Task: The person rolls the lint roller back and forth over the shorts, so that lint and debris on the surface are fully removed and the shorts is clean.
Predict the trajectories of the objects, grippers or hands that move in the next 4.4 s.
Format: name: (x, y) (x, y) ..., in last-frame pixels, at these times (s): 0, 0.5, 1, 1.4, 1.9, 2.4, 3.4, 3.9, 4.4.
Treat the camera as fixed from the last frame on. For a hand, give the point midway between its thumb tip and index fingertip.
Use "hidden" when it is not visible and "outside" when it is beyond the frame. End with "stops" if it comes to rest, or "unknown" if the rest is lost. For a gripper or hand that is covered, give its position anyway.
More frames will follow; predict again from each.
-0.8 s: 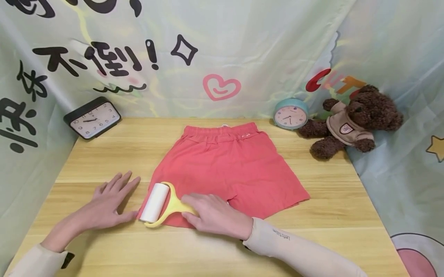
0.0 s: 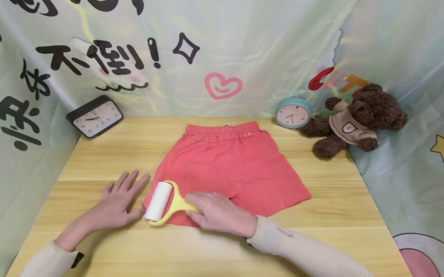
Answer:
yellow-handled lint roller: (177, 203) (178, 203) (182, 203) (187, 204) (195, 205) (196, 205) (209, 205) (222, 203) (238, 202)
left hand: (150, 193) (151, 189) (158, 192) (157, 194) (153, 192) (169, 194) (161, 193) (161, 192) unknown
right hand: (194, 213) (195, 213) (199, 212) (205, 213) (212, 215) (212, 214) (224, 214) (238, 212) (252, 211)

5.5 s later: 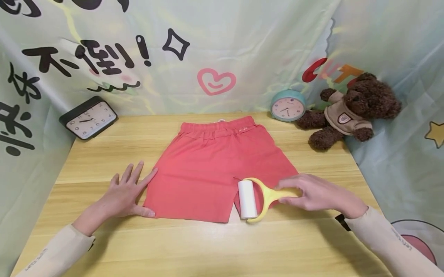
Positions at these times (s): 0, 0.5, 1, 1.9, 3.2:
yellow-handled lint roller: (268, 195) (284, 193) (296, 193) (322, 191) (354, 177)
right hand: (282, 201) (296, 198) (307, 196) (335, 197) (363, 190)

